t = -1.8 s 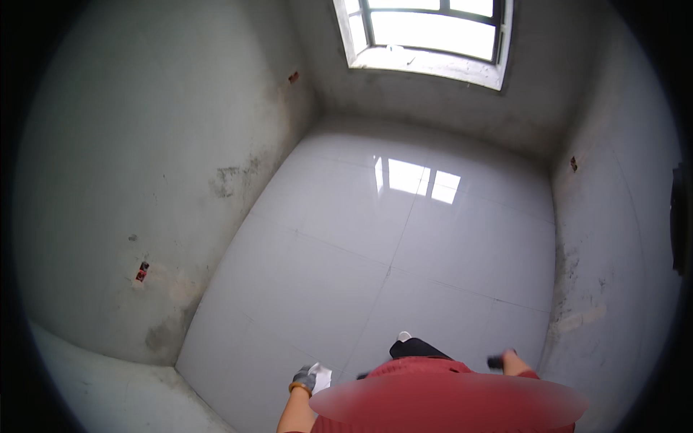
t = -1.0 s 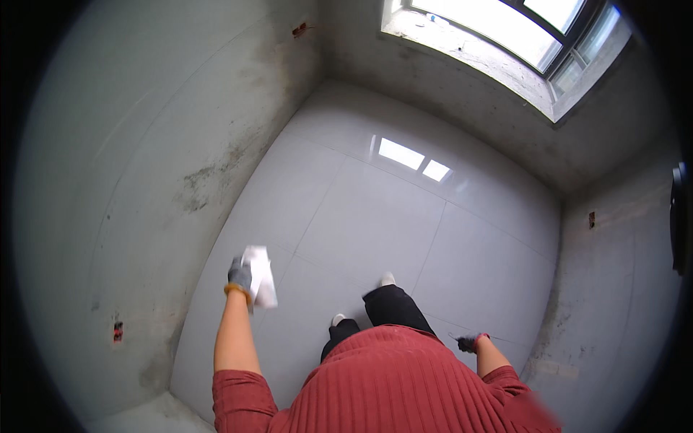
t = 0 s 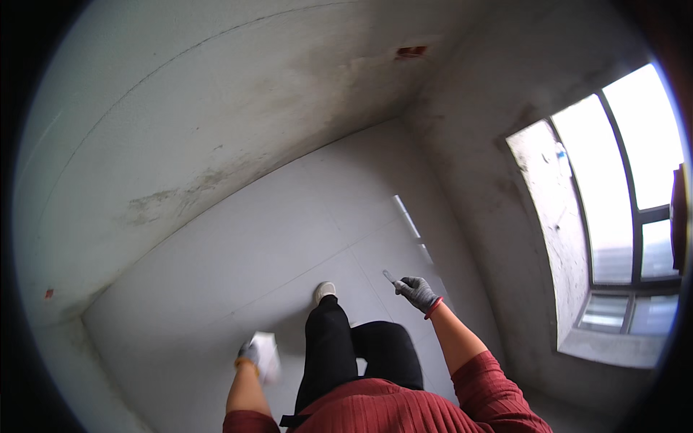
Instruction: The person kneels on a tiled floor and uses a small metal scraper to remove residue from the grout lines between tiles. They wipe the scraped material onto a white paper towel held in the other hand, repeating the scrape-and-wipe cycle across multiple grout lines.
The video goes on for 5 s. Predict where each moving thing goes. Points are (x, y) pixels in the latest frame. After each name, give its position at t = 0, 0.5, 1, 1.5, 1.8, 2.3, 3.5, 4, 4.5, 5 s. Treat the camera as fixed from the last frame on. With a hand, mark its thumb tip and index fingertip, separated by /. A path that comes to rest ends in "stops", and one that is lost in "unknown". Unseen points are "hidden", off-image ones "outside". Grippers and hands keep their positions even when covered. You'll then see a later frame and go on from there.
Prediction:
white paper towel: (266, 355) (307, 248) (303, 250) (317, 255) (319, 252) (319, 252) (316, 251) (314, 250) stops
small metal scraper: (393, 280) (353, 205) (336, 200) (325, 185) (324, 184) (325, 184) (344, 222) (354, 241) (361, 256) (369, 277)
left hand: (252, 341)/(251, 341) (289, 241)/(293, 245) (296, 248)/(291, 250) (310, 255)/(303, 258) (312, 253)/(305, 257) (312, 252)/(305, 255) (309, 251)/(301, 254) stops
right hand: (396, 284)/(398, 292) (354, 207)/(357, 214) (335, 200)/(337, 207) (326, 186)/(327, 189) (325, 185)/(325, 188) (324, 184)/(326, 187) (351, 226)/(348, 222) (353, 241)/(360, 251) (359, 254)/(366, 266) (371, 278)/(376, 287)

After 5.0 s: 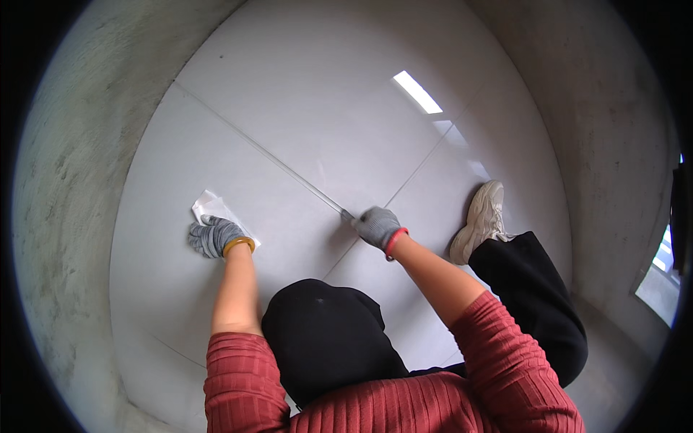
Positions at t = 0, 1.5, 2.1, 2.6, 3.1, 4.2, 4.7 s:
white paper towel: (218, 212) (224, 209) (318, 322) (374, 305) (376, 298) stops
small metal scraper: (349, 218) (430, 230) (416, 199) stops
left hand: (202, 217)/(196, 228) (209, 214)/(200, 224) (305, 312)/(293, 303) (351, 308)/(348, 304) (354, 302)/(353, 298) (355, 300)/(353, 295) (358, 302)/(359, 299)
right hand: (350, 220)/(368, 233) (437, 237)/(444, 237) (424, 197)/(428, 189) (422, 192)/(427, 183) (421, 193)/(428, 183) (418, 196)/(432, 183) (416, 201)/(432, 184)

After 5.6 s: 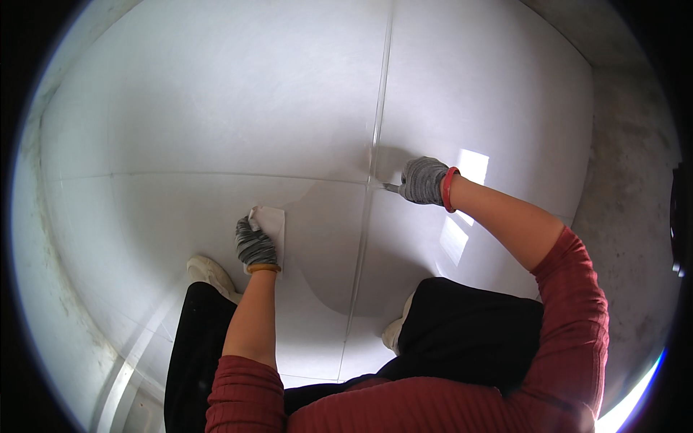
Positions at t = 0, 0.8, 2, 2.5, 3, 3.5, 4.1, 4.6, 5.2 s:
white paper towel: (271, 231) (254, 242) (373, 174) (358, 171) (342, 191) (321, 192) (336, 178) (351, 180) (331, 180)
small metal scraper: (395, 188) (478, 202) (526, 181) (525, 162) (513, 156) (515, 157) (524, 163) (517, 169) (400, 180)
left hand: (253, 218)/(254, 217) (239, 232)/(228, 229) (353, 140)/(354, 128) (338, 143)/(342, 130) (321, 163)/(321, 148) (303, 165)/(305, 151) (319, 145)/(317, 135) (334, 148)/(334, 141) (312, 131)/(328, 125)
right hand: (392, 188)/(420, 193) (483, 206)/(494, 209) (527, 182)/(520, 187) (530, 157)/(524, 158) (515, 151)/(512, 149) (518, 148)/(515, 149) (531, 158)/(527, 157) (524, 165)/(521, 163) (405, 177)/(405, 181)

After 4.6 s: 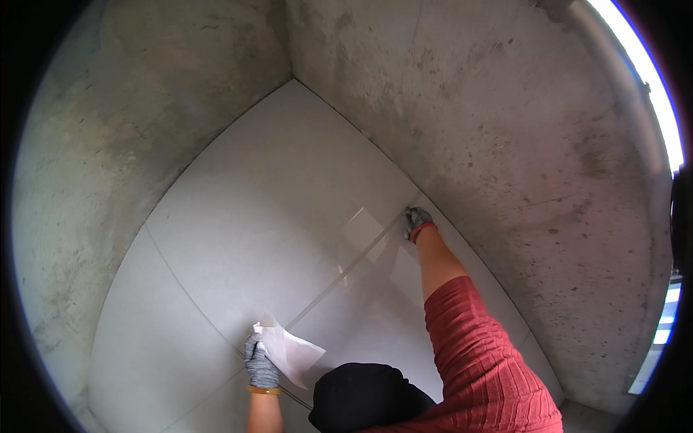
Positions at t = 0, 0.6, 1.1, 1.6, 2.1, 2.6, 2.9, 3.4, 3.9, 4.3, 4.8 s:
white paper towel: (288, 351) (281, 363) (287, 339) (270, 318) (260, 331) (242, 338) (245, 331) (240, 333) (265, 347) (234, 328) (231, 326)
small metal scraper: (408, 218) (324, 321) (303, 309) (284, 327) (311, 308) (282, 323) (271, 344) (302, 370) (342, 355) (328, 337) (323, 337)
left hand: (262, 340)/(258, 337) (242, 340)/(250, 326) (279, 335)/(275, 324) (253, 340)/(262, 315) (240, 347)/(242, 319) (228, 352)/(227, 325) (230, 349)/(229, 325) (213, 323)/(217, 304) (229, 335)/(234, 326) (198, 357)/(194, 340) (191, 349)/(192, 334)
right hand: (411, 208)/(407, 210) (327, 315)/(327, 319) (311, 312)/(315, 320) (294, 330)/(297, 323) (313, 311)/(321, 305) (308, 326)/(297, 320) (291, 339)/(286, 337) (322, 373)/(323, 371) (343, 358)/(340, 361) (327, 337)/(322, 339) (323, 338)/(319, 340)

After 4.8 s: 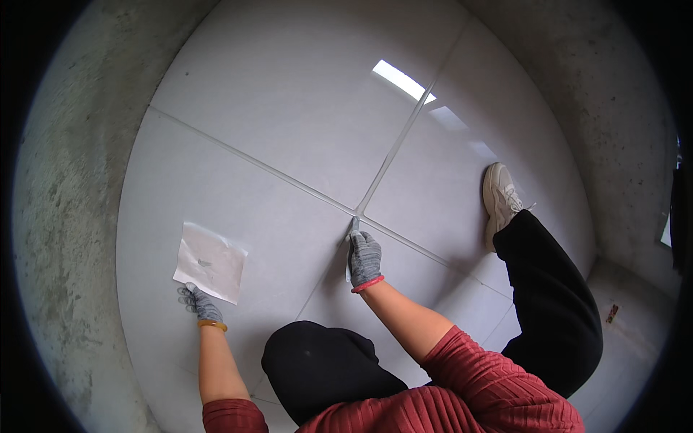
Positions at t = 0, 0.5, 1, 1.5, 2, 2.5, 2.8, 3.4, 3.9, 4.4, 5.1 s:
white paper towel: (210, 262) (210, 262) (210, 262) (210, 263) (213, 269) (213, 269) (213, 269) (213, 269) (213, 269) (213, 269) (208, 337)
small metal scraper: (354, 232) (355, 233) (355, 234) (339, 264) (319, 300) (300, 331) (292, 338) (284, 362) (283, 369) (296, 311) (239, 385)
right hand: (353, 233)/(348, 238) (354, 234)/(348, 240) (354, 233)/(347, 241) (337, 262)/(333, 268) (319, 296)/(315, 304) (298, 326)/(297, 330) (290, 334)/(289, 338) (277, 355)/(277, 358) (286, 372)/(293, 370) (291, 315)/(298, 311) (257, 401)/(269, 374)

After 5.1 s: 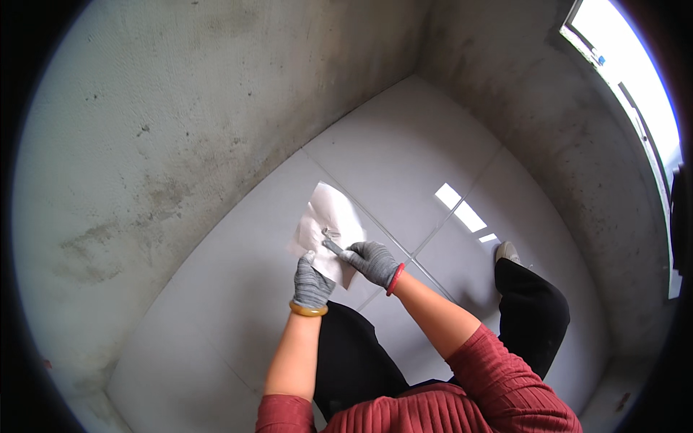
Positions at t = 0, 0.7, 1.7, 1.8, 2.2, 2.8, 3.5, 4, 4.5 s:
white paper towel: (329, 233) (343, 223) (395, 221) (387, 224) (388, 233) (395, 228) (398, 250) (402, 254) (407, 258)
small metal scraper: (337, 249) (385, 249) (518, 306) (562, 313) (538, 347) (511, 326) (527, 260) (529, 268) (528, 270)
left hand: (311, 253)/(326, 241) (330, 240)/(342, 225) (364, 218)/(377, 213) (360, 216)/(374, 216) (365, 220)/(372, 215) (371, 223)/(381, 218) (369, 235)/(371, 234) unknown
right hand: (345, 255)/(350, 261) (405, 261)/(405, 263) (525, 321)/(524, 317) (562, 315)/(554, 317) (538, 349)/(531, 356) (512, 324)/(505, 334) (527, 263)/(522, 269) (530, 268)/(526, 279) (529, 271)/(526, 277)

